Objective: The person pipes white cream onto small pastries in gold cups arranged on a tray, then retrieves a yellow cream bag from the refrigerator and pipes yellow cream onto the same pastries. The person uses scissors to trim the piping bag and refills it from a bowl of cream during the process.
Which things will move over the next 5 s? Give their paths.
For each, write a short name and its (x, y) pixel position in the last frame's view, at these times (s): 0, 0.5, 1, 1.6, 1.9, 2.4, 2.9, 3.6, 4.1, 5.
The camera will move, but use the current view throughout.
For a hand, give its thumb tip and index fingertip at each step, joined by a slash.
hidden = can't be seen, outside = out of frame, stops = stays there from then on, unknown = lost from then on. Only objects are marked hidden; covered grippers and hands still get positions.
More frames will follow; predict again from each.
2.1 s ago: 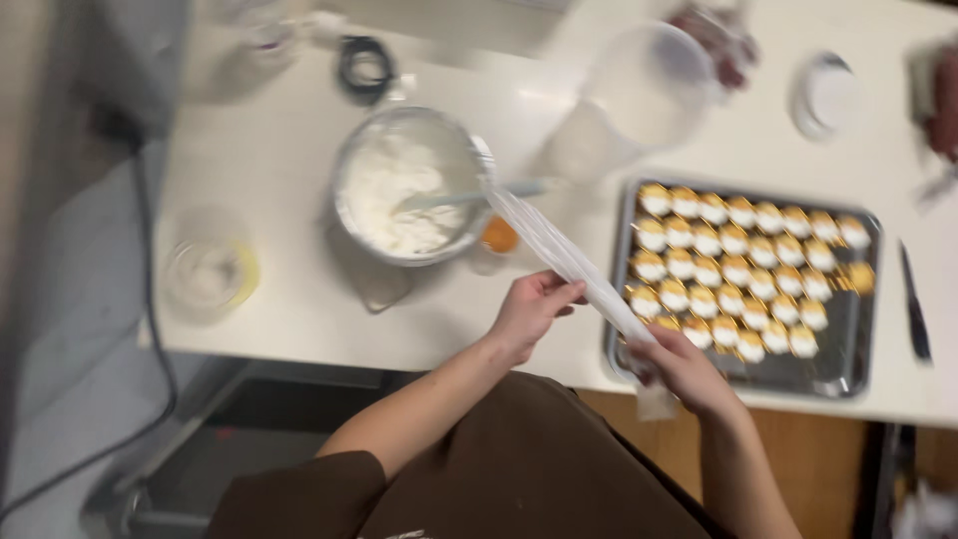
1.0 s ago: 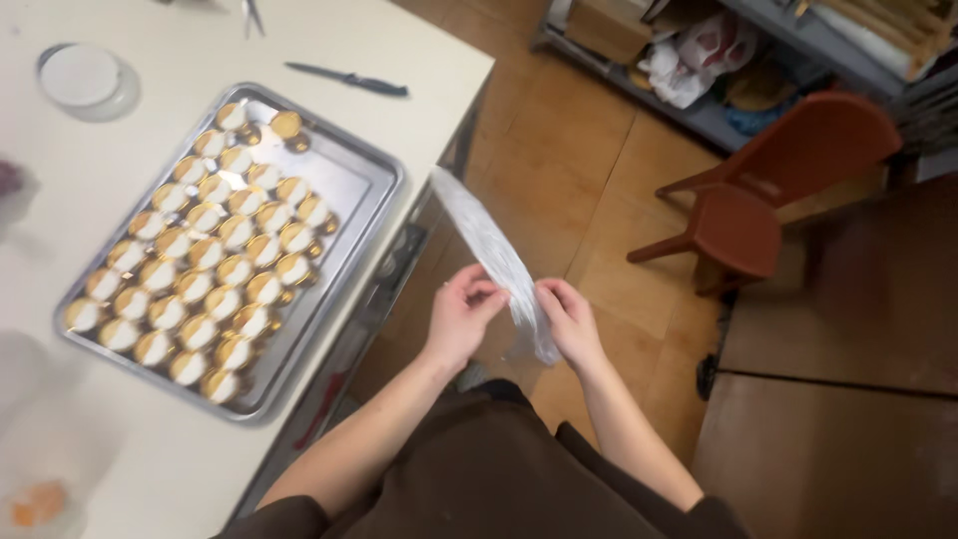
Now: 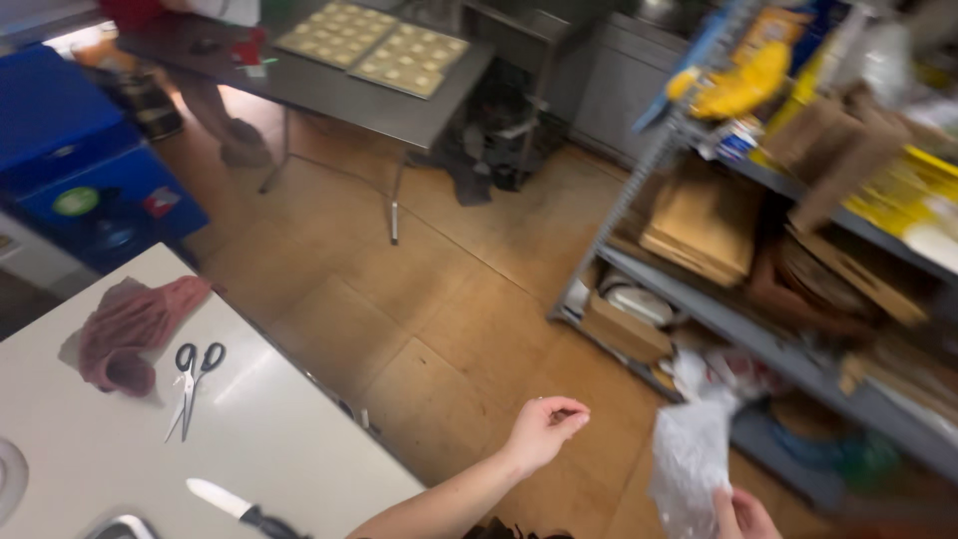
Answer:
empty clear plastic piping bag: (692, 461) (589, 186) (522, 65) outside outside outside hidden hidden hidden hidden
left hand: (582, 420)/(584, 417) (529, 219)/(532, 226) (481, 124)/(490, 130) (475, 30)/(485, 37) (477, 21)/(483, 27) (466, 52)/(470, 55) (446, 147)/(446, 145) (485, 291)/(469, 286) (572, 456)/(554, 449) outside
right hand: (711, 458)/(715, 453) (605, 221)/(604, 220) (536, 99)/(536, 99) (575, 3)/(571, 8) outside (485, 48)/(483, 54) (460, 106)/(457, 114) (397, 240)/(407, 232) (447, 393)/(451, 382) outside

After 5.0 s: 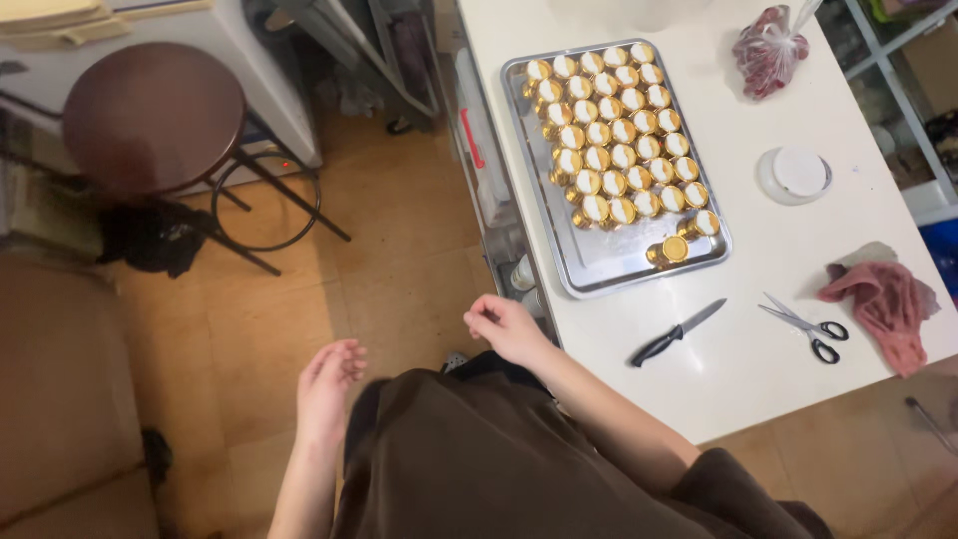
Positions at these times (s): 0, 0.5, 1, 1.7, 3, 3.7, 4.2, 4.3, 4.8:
left hand: (339, 352)/(354, 348) (337, 135)/(350, 141) (485, 33)/(486, 41) (544, 44)/(541, 57) (519, 149)/(529, 154) (529, 155)/(539, 160) (524, 147)/(532, 150) (524, 145)/(532, 148) (532, 127)/(534, 131)
right hand: (472, 319)/(476, 326) (524, 247)/(529, 255) (589, 282)/(611, 300) (541, 195)/(547, 201) (546, 183)/(569, 188) (556, 212)/(570, 217) (571, 215)/(601, 224) (571, 213)/(600, 224) (569, 223)/(605, 224)

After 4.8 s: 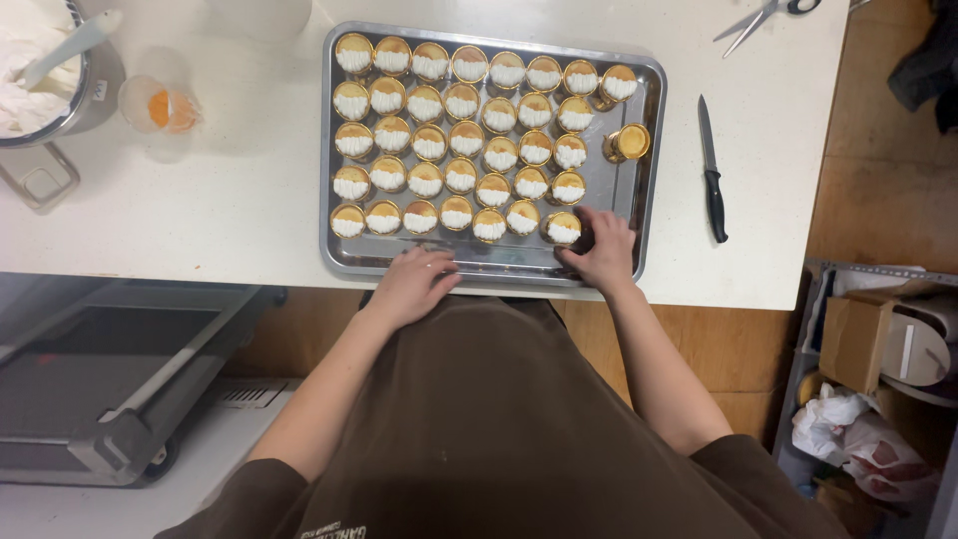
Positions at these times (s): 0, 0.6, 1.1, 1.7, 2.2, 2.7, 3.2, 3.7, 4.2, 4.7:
left hand: (455, 282)/(452, 271) (423, 276)/(415, 272) outside outside outside outside outside outside outside outside
right hand: (562, 255)/(580, 215) (568, 305)/(576, 297) (556, 434)/(561, 427) outside outside outside outside outside outside outside

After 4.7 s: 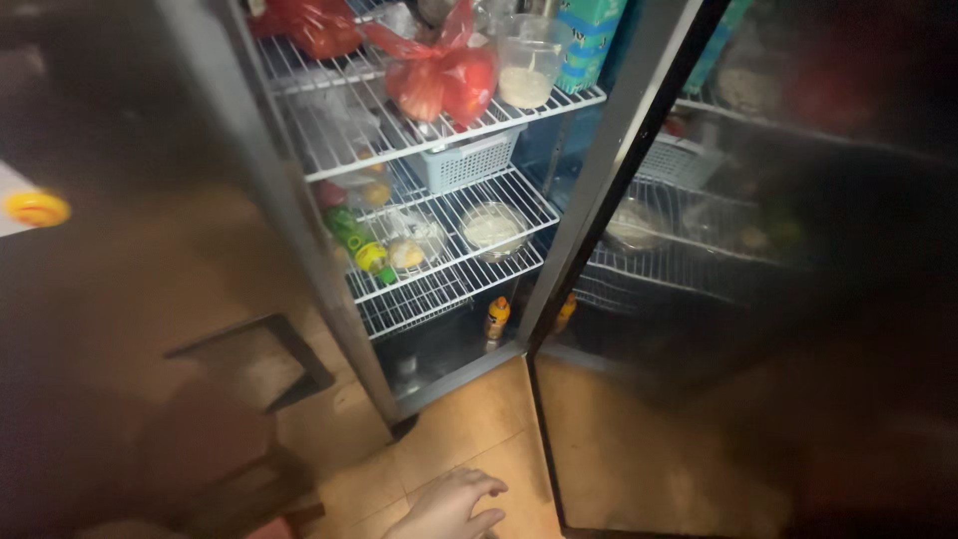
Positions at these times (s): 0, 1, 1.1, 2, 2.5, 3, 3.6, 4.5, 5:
piping bag of yellow cream: hidden hidden hidden hidden hidden hidden (522, 149) (501, 319) (696, 449)
left hand: (498, 516)/(501, 491) (451, 344)/(443, 338) (452, 328)/(446, 324) (452, 300)/(444, 298) (442, 324)/(432, 324) (444, 306)/(435, 307) (461, 279)/(454, 277) (488, 295)/(511, 300) (682, 399)/(708, 409)
right hand: (652, 470)/(649, 472) (523, 333)/(518, 334) (519, 283)/(515, 280) (479, 143)/(485, 127) (486, 120)/(491, 108) (489, 126)/(494, 115) (541, 156)/(541, 147) (544, 374)/(528, 380) outside

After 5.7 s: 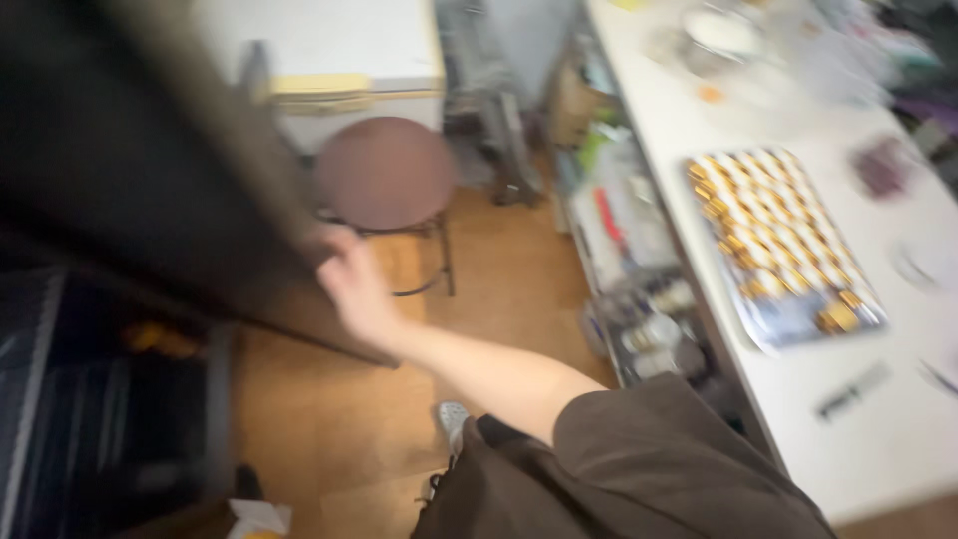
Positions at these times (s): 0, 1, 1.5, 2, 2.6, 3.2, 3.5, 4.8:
piping bag of yellow cream: (260, 529) (546, 262) (703, 235) (758, 254) (881, 272) outside outside outside
black-handled scissors: (940, 380) (940, 380) (940, 380) (940, 416) (917, 411) outside outside outside
left hand: (218, 479)/(237, 450) (543, 234)/(558, 238) (706, 199)/(707, 219) (763, 221)/(762, 241) (893, 263)/(884, 257) outside outside outside
right hand: (328, 273)/(327, 244) (889, 397)/(878, 397) outside (955, 449)/outside (908, 417)/(862, 410) outside/(916, 380) outside/(922, 376) outside/(912, 374)

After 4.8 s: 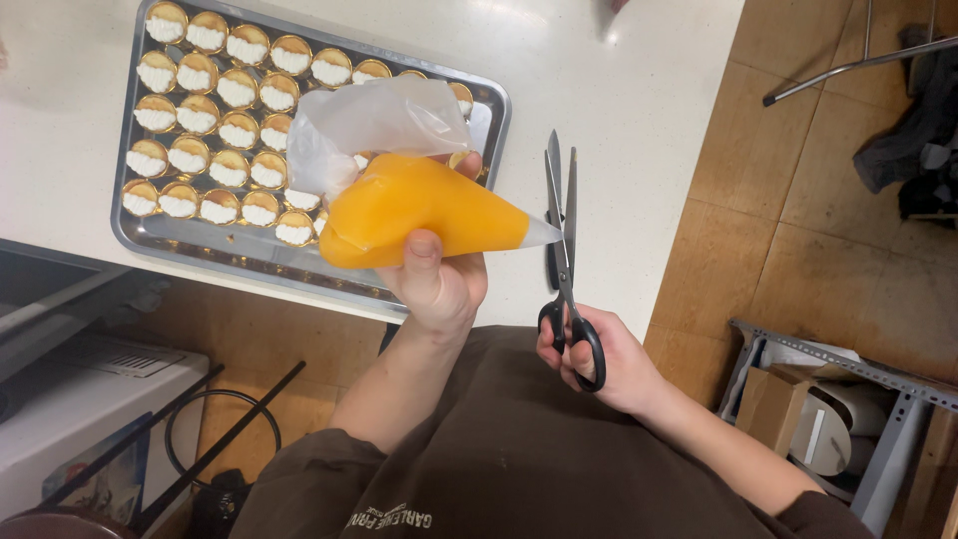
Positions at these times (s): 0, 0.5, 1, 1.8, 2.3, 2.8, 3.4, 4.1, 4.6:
piping bag of yellow cream: (419, 210) (408, 191) (429, 187) (479, 356) (362, 391) (135, 423) (181, 398) (351, 265) (291, 205)
black-handled scissors: (566, 287) (585, 258) (608, 188) (612, 172) stops
left hand: (421, 238)/(401, 171) (384, 203)/(387, 144) (405, 176)/(419, 140) (490, 405)/(465, 339) (368, 444)/(298, 370) (163, 453)/(86, 397) (175, 421)/(174, 354) (132, 358)/(128, 340) (151, 268)/(175, 254)
right hand: (585, 354)/(548, 345) (580, 295)/(567, 304) (613, 218)/(627, 201) (487, 350)/(466, 303) (413, 291)/(382, 361) (119, 366)/(97, 382) (225, 347)/(176, 362) (443, 244)/(394, 271) (375, 169)/(329, 202)

